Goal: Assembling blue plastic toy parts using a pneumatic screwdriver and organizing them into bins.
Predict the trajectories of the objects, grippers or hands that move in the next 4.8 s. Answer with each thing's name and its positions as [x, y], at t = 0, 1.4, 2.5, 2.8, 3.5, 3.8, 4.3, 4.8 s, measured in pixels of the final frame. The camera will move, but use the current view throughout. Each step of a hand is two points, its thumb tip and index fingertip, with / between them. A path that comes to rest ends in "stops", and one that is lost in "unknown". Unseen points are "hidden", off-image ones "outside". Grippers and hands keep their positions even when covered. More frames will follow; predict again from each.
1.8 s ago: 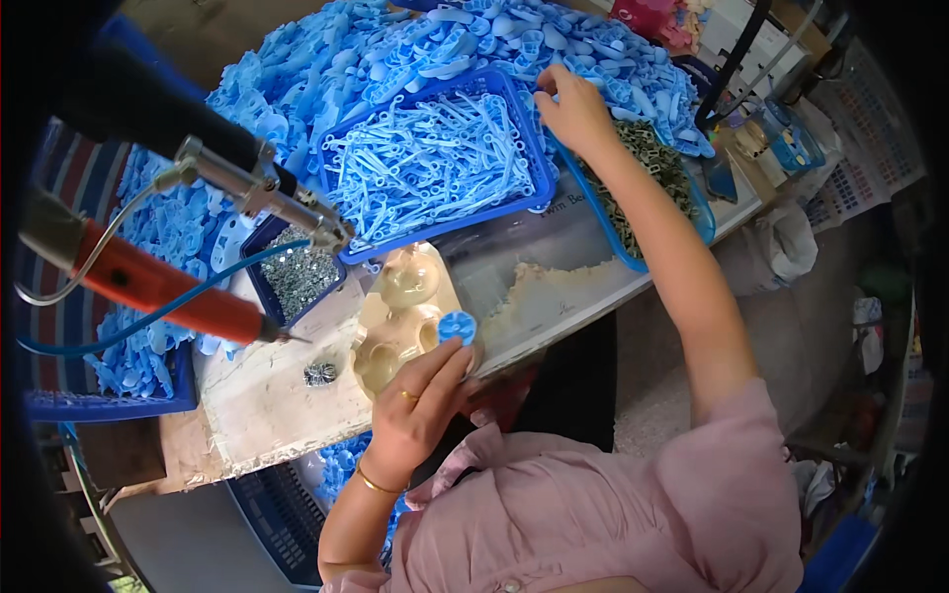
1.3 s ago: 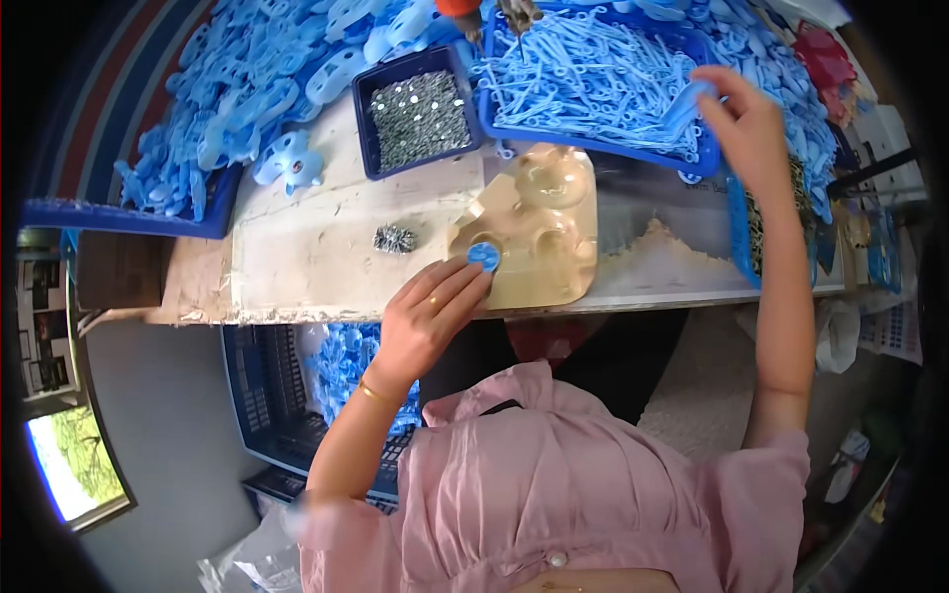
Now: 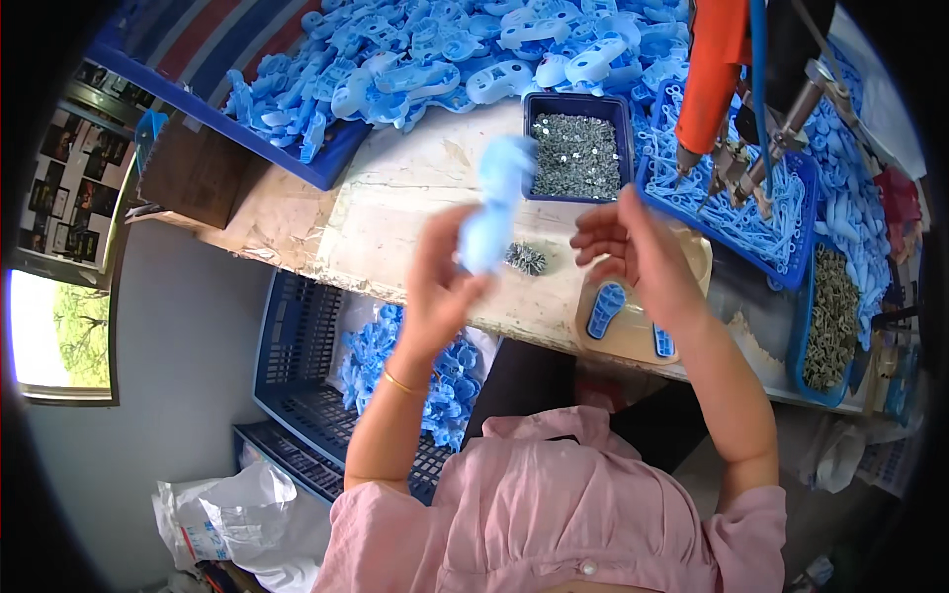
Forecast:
blue toy animal body shell: [494, 208] [642, 286] [650, 290] stops
thin blue rod with ring end: hidden hidden [803, 221] [808, 218] [655, 250] [662, 272] [680, 307] [680, 321]
small olive plastic crank: hidden hidden hidden hidden hidden [847, 301] [808, 289] [697, 316]
left hand: [499, 273]/[472, 202] [590, 321]/[590, 258] [687, 310]/[694, 299] [699, 323]/[706, 313] [689, 268]/[695, 270] [693, 282]/[695, 286] [704, 309]/[707, 310] [692, 323]/[682, 314]
right hand: [608, 203]/[582, 225] [631, 334]/[622, 307] [821, 242]/[827, 233] [821, 252]/[825, 240] [846, 306]/[850, 300] [846, 305]/[851, 300] [823, 291]/[820, 269] [712, 315]/[701, 307]

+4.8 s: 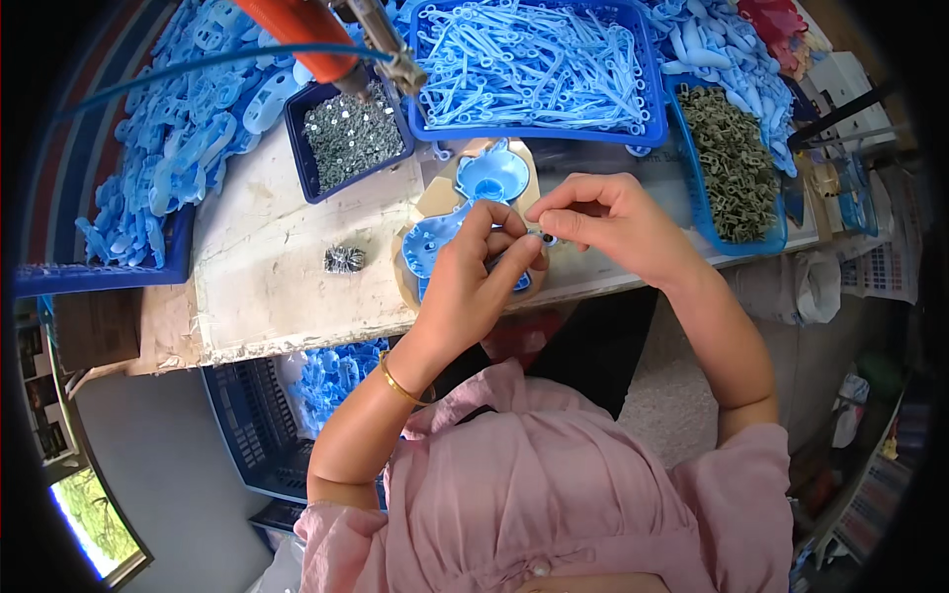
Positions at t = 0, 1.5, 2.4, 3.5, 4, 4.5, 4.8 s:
orange electric screwdriver: [308, 33] [308, 33] hidden [336, 22] [343, 6] [379, 18] [361, 25]
thin blue rod with ring end: [540, 239] [467, 237] stops
small olive plastic crank: [535, 231] [502, 222] [499, 226] [496, 239] stops
left hand: [531, 242]/[517, 237] [447, 257]/[428, 225] [444, 252]/[429, 229] [440, 234]/[430, 228] [394, 144]/[382, 133] [365, 139]/[353, 146] [366, 139]/[357, 141]
right hand: [546, 224]/[532, 220] [502, 227]/[499, 208] [502, 223]/[505, 207] [342, 98]/[335, 58] outside [318, 51]/outside [302, 90]/[261, 15]

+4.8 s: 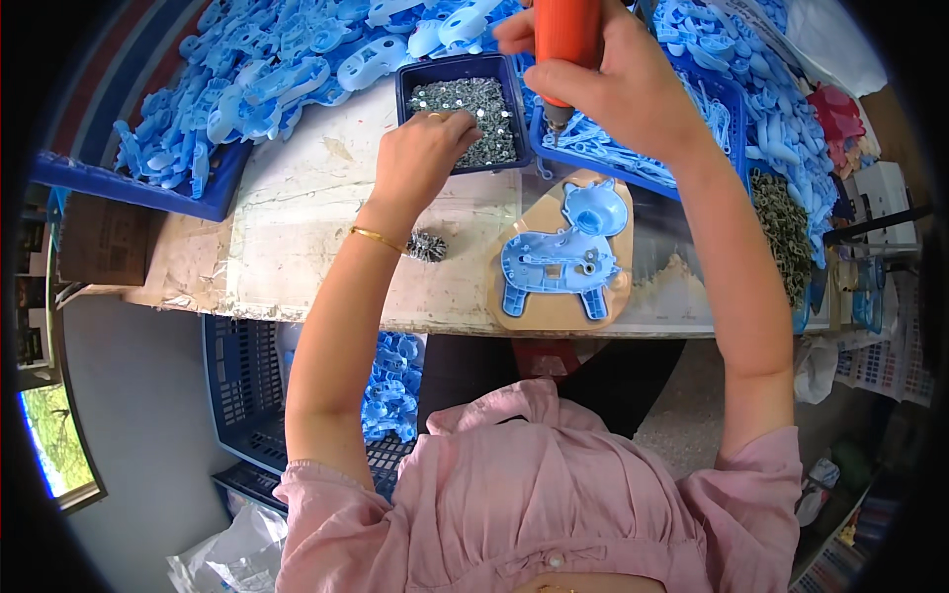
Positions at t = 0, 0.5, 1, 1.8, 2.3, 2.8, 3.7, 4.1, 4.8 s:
orange electric screwdriver: [566, 37] [611, 68] [586, 89] [570, 119] [558, 113] [486, 61] stops
black pneumatic screwdriver: hidden hidden hidden hidden hidden [649, 75] [679, 134] outside outside
blue toy animal body shell: [562, 255] [562, 255] [562, 255] [562, 255] [562, 255] [562, 255] [562, 255] [534, 342] hidden
blue toy leg piece: [595, 304] [595, 304] [595, 304] [595, 304] [595, 304] [595, 304] [595, 304] [526, 415] hidden
small silver screw: hidden [555, 203] [544, 235] [529, 251] [520, 260] hidden hidden hidden hidden
left hand: [475, 135]/[464, 133] [558, 221]/[540, 208] [542, 248]/[518, 240] [539, 290]/[515, 225] [527, 296]/[504, 225] [562, 307]/[569, 271] [562, 296]/[565, 277] [496, 388]/[493, 371] [536, 340]/[557, 259]
right hand: [534, 78]/outside [531, 102]/[540, 56] [504, 163]/[495, 114] [497, 199]/[499, 168] [549, 178]/[550, 143] unknown

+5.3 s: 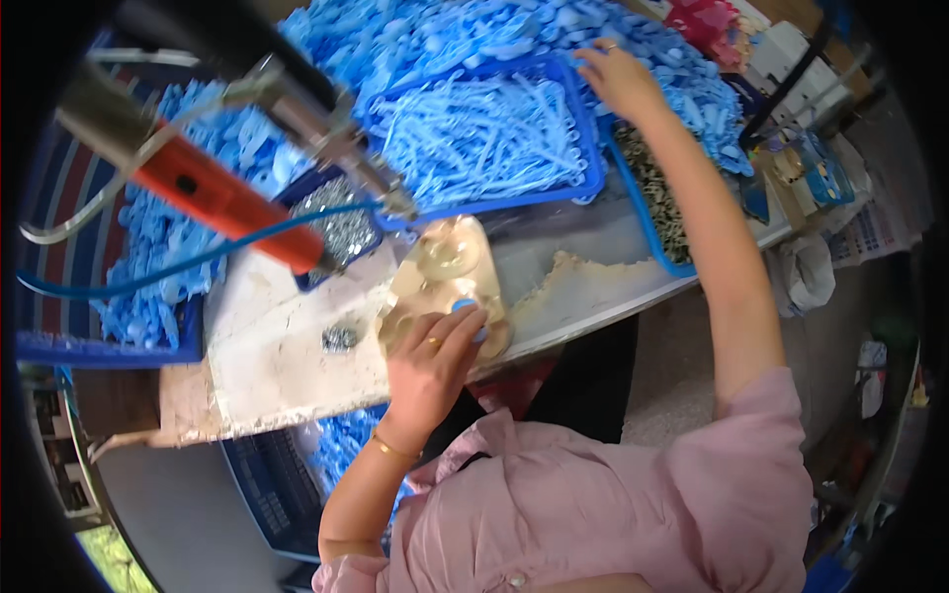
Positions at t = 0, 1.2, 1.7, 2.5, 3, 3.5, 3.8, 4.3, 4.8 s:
blue toy animal body shell: hidden hidden [183, 254] [432, 302] stops
blue toy leg piece: [469, 316] [408, 358] stops
thin blue rod with ring end: hidden hidden hidden hidden hidden hidden hidden [496, 128] [460, 263]
left hand: [475, 341]/[481, 313] [267, 209]/[254, 178] [183, 261]/[178, 251] [422, 362]/[385, 304] [419, 360]/[389, 303] [415, 355]/[383, 304] [416, 347]/[392, 302] [443, 337]/[426, 293] [457, 276]/[466, 258]
right hand: [585, 65]/[581, 51] [424, 364]/[419, 351] [429, 357]/[425, 346] [459, 344]/[427, 331] [460, 342]/[427, 327] [504, 156]/[490, 146] [518, 137]/[506, 129] [508, 137]/[509, 128] [478, 286]/[486, 270]

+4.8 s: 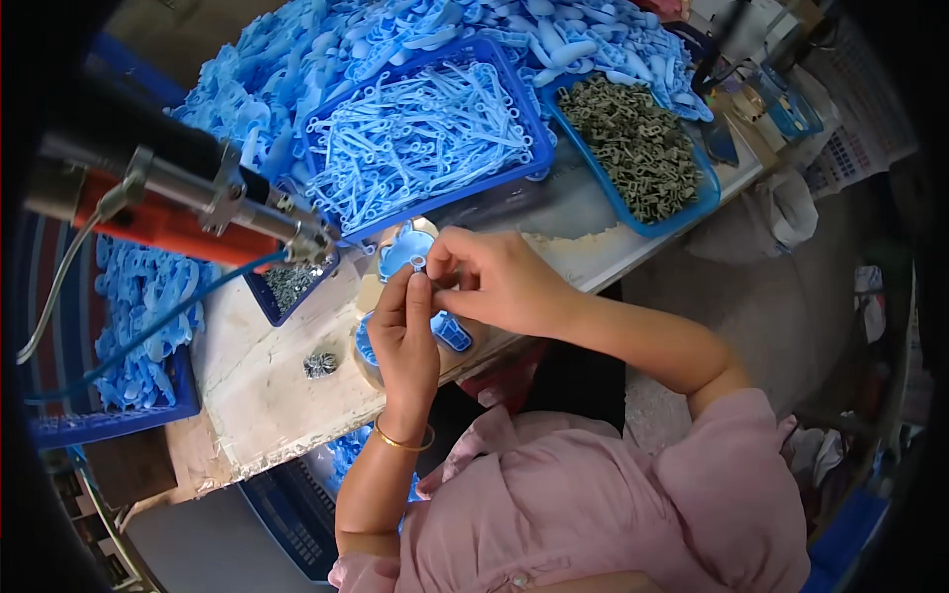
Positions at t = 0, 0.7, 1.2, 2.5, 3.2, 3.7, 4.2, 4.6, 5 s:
orange electric screwdriver: [163, 227] [163, 227] [163, 227] [163, 227] [163, 227] [200, 219] [225, 162] [256, 152] [279, 205]
thin blue rod with ring end: [417, 265] [441, 284] [464, 303] [400, 319] [401, 319] [390, 329] [390, 329] [390, 329] hidden
small olive plastic crank: hidden [612, 123] [465, 288] [433, 297] hidden hidden [438, 304] stops
small silver screw: hidden hidden hidden hidden hidden hidden hidden [315, 257] [385, 307]
left hand: [418, 279]/[425, 259] [430, 296]/[447, 289] [463, 305]/[453, 303] [396, 334]/[375, 314] [394, 331]/[387, 330] [338, 299]/[333, 300] [315, 265]/[302, 270] [326, 268]/[316, 266] [395, 316]/[376, 315]
right hand: [440, 285]/[445, 267] [618, 123]/[614, 120] [468, 281]/[459, 277] [433, 291]/[430, 274] [417, 304]/[404, 295] [190, 208]/[166, 167] [202, 225]/[199, 168] [242, 232]/[215, 192] [237, 316]/[226, 278]

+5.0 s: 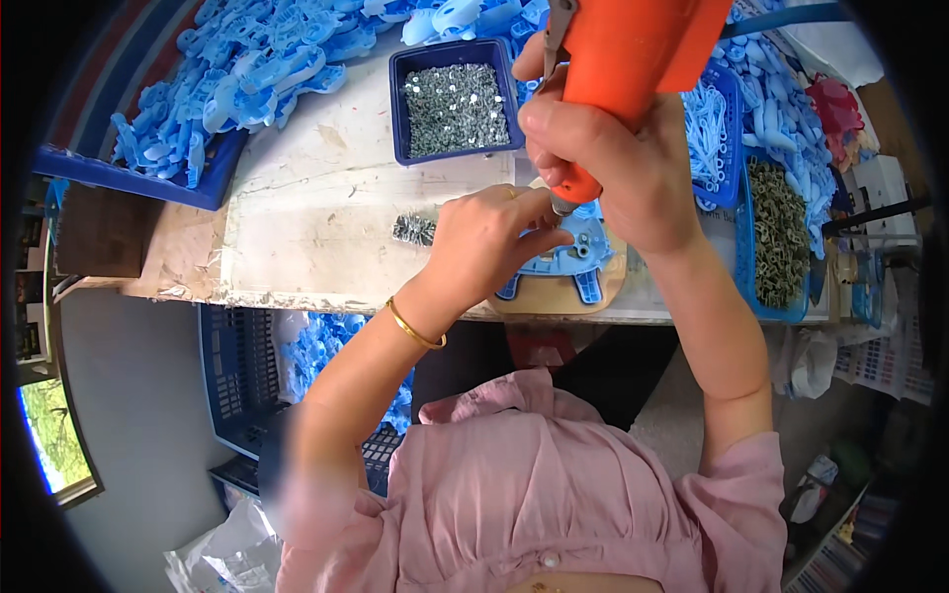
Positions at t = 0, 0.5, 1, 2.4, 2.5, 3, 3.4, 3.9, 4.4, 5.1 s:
orange electric screwdriver: [626, 67] [614, 92] [561, 102] [464, 37] stops
black pneumatic screwdriver: hidden hidden hidden hidden [695, 88] [680, 151] [724, 59] hidden hidden hidden
blue toy animal body shell: [568, 249] [568, 249] [568, 249] [568, 249] [568, 249] [568, 249] [584, 236] [309, 418] hidden hidden
blue toy leg piece: hidden hidden hidden hidden hidden hidden hidden [776, 140] [755, 162] [578, 267]
small silver screw: [559, 222] [561, 242] [521, 244] hidden hidden hidden hidden hidden hidden hidden
left hand: [563, 236]/[543, 223] [563, 260]/[548, 243] [530, 275]/[514, 196] [559, 290]/[569, 265] [566, 283]/[575, 258] [564, 283]/[566, 263] [562, 283]/[567, 268] [301, 427]/[280, 377] [597, 326]/[630, 268] [567, 295]/[594, 261]
right hand: [532, 113]/[519, 67] [531, 148]/[522, 109] [491, 153]/[489, 131] unknown

